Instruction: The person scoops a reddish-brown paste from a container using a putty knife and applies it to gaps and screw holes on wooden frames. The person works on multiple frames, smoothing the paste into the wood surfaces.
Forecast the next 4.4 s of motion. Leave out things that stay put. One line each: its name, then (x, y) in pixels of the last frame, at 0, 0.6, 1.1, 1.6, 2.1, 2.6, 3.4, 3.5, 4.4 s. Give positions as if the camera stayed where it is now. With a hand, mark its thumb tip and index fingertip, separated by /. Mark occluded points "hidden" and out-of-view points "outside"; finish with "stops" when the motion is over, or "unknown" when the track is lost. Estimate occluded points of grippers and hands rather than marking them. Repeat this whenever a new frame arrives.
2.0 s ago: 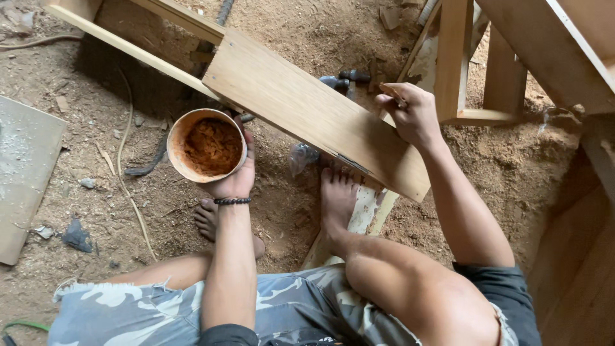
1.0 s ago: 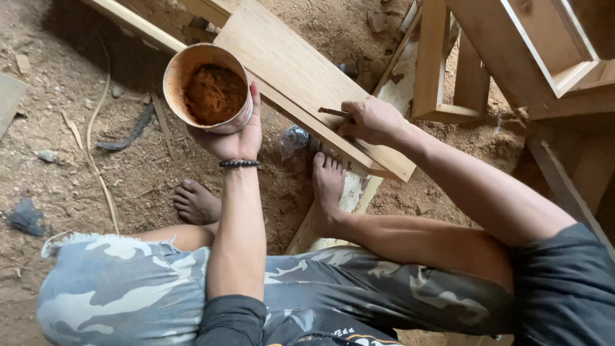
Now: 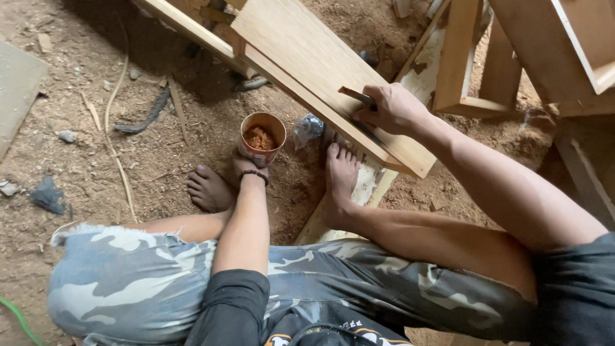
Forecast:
round container of reddish-brown paste: (262, 135) (257, 151) stops
putty knife with green handle: (363, 98) (400, 97) (402, 94) (392, 95) (389, 83) (392, 85) (396, 77) (408, 71) (416, 83)
left hand: (237, 143)/(248, 141) (285, 98)/(289, 101) (349, 112)/(331, 130) (350, 113)/(335, 127) (348, 116)/(327, 133) (350, 113)/(334, 128) (352, 117)/(327, 131) (350, 117)/(332, 131) (371, 130)/(344, 124)
right hand: (361, 121)/(370, 113) (373, 118)/(394, 113) (376, 126)/(397, 110) (367, 123)/(388, 110) (373, 102)/(388, 105) (369, 120)/(387, 105) (399, 82)/(408, 95) (381, 107)/(408, 93) (379, 112)/(408, 97)

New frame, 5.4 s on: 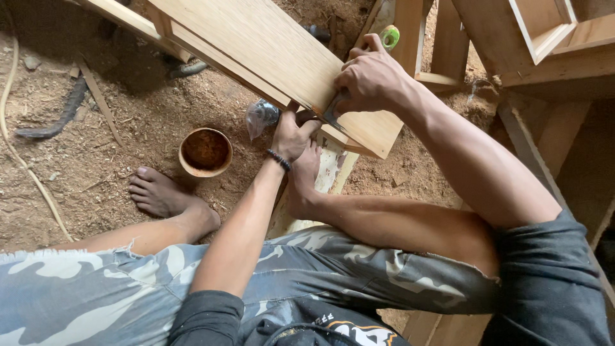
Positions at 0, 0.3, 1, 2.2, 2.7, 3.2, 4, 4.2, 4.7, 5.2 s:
putty knife with green handle: (354, 83) (350, 84) (363, 87) (378, 112) (383, 120) (375, 103) (360, 79) (364, 79) (393, 91) (393, 104)
left hand: (321, 126)/(306, 136) (319, 128)/(303, 132) (320, 124)/(320, 136) (312, 128)/(308, 110) (316, 125)/(306, 104) (332, 134)/(311, 143) (338, 134)/(317, 147) (338, 137)/(316, 147) (335, 133)/(314, 148) (339, 137)/(311, 123)
right hand: (334, 116)/(348, 100) (333, 112)/(350, 103) (338, 123)/(360, 107) (365, 120)/(342, 118) (370, 133)/(355, 117) (355, 117)/(370, 119) (350, 92)/(356, 100) (355, 89)/(361, 94) (358, 112)/(390, 111) (362, 125)/(385, 117)

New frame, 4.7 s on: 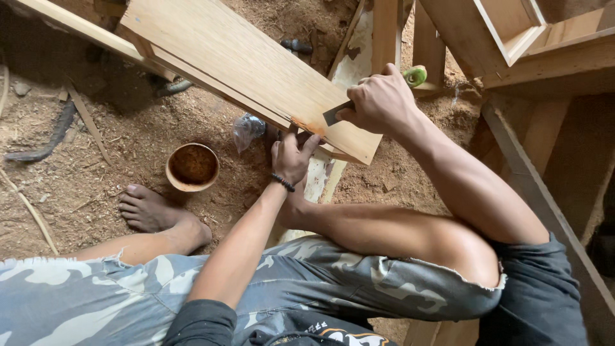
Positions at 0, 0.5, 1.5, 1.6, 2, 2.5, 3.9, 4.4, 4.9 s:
putty knife with green handle: (370, 99) (371, 111) (364, 114) (365, 117) (354, 119) (367, 130) (364, 130) (374, 118) (376, 116)
left hand: (318, 142)/(300, 158) (323, 145)/(296, 134) (325, 152)/(306, 140) (323, 149)/(303, 141) (317, 147)/(299, 137) (301, 141)/(304, 129) (318, 147)/(305, 140) (319, 151)/(296, 130) (322, 149)/(297, 133)
right hand: (338, 120)/(369, 118) (343, 133)/(366, 124) (335, 135)/(356, 124) (336, 137)/(356, 126) (336, 138)/(339, 116) (344, 137)/(328, 131) (351, 136)/(352, 137) (348, 133)/(355, 131) (349, 133)/(353, 126)

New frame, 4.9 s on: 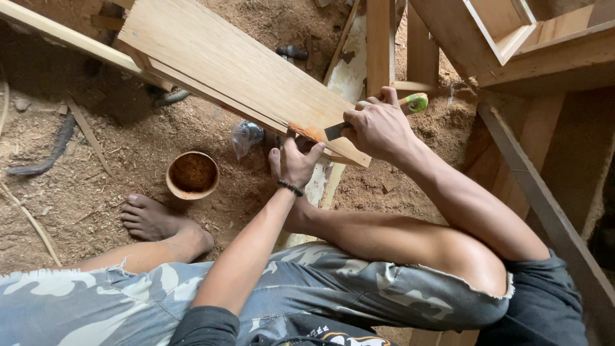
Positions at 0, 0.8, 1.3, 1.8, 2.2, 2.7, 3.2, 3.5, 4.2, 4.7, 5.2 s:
putty knife with green handle: (373, 118) (359, 110) (348, 103) (343, 107) (349, 100) (373, 115) (368, 121) (371, 122) (381, 120) (335, 96) (326, 88)
left hand: (321, 153)/(296, 137) (316, 156)/(303, 147) (312, 157)/(302, 146) (315, 154)/(303, 162) (314, 151)/(302, 161) (323, 152)/(304, 147) (323, 150)/(303, 137) (324, 148)/(310, 149) (309, 147)/(304, 146) (284, 135)/(290, 133) (284, 132)/(305, 139)
right hand: (347, 136)/(350, 129) (335, 140)/(346, 128) (332, 134)/(341, 125) (327, 137)/(333, 124) (334, 112)/(341, 116) (339, 134)/(359, 127) (334, 139)/(354, 133) (337, 140)/(358, 133) (345, 137)/(365, 133) (314, 129)/(328, 116) (305, 128)/(320, 112)

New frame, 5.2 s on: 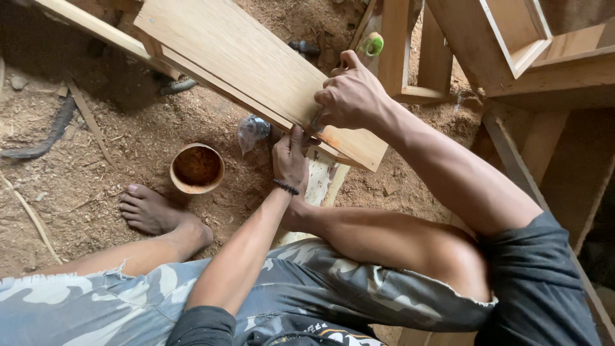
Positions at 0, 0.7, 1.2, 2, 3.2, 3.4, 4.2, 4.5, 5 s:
putty knife with green handle: (343, 89) (341, 94) (357, 80) (353, 94) (239, 135) (252, 134) (278, 89) (277, 85) (301, 43)
rectangular wooden box frame: (261, 79) (260, 80) (264, 79) (264, 79) (262, 95) (262, 95) (267, 95) (265, 85) (276, 61)
left hand: (297, 132)/(316, 139) (297, 134)/(309, 147) (299, 138)/(308, 152) (297, 125)/(300, 134) (175, 163)/(169, 161) (189, 157)/(178, 145) (195, 153)/(179, 146) (212, 132)/(200, 124) (280, 94)/(276, 102)
right hand: (318, 129)/(334, 114) (316, 133)/(332, 117) (324, 118)/(347, 102) (321, 122)/(336, 109) (235, 141)/(227, 141) (255, 147)/(241, 141) (268, 119)/(252, 68) (266, 108)/(250, 54) (293, 60)/(276, 15)

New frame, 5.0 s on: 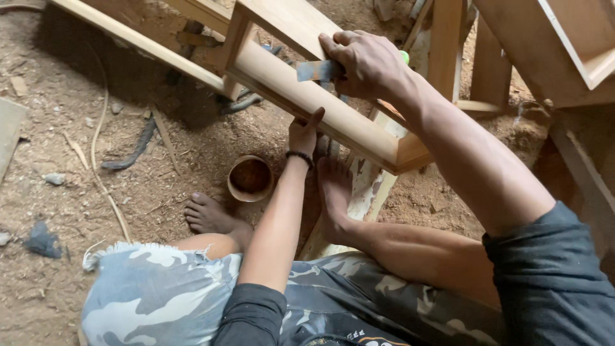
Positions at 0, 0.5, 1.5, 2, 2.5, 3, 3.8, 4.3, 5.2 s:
putty knife with green handle: (346, 67) (362, 70) (499, 176) (492, 170) (608, 91) outside (597, 101) (605, 89) (504, 118)
rectangular wooden box frame: (322, 85) (326, 78) (400, 89) (412, 78) (438, 61) (446, 59) (485, 40) (491, 27) (486, 30)
longer wooden box frame with a knot: (557, 48) (557, 48) (557, 48) (557, 48) outside outside outside stops
left hand: (324, 114)/(320, 120) (323, 115)/(316, 115) (385, 122)/(363, 124) (411, 93)/(377, 102) (429, 84)/(400, 96) (438, 74)/(401, 88) (501, 54)/(447, 86) (445, 25)/(385, 38) (458, 114)/(439, 124)
right hand: (338, 83)/(323, 44) (336, 94)/(335, 40) (483, 177)/(492, 169) (473, 175)/(483, 168) (577, 94)/(594, 80) (603, 77)/(614, 56) (567, 95)/(573, 108) (577, 83)/(579, 94) (493, 109)/(493, 113)

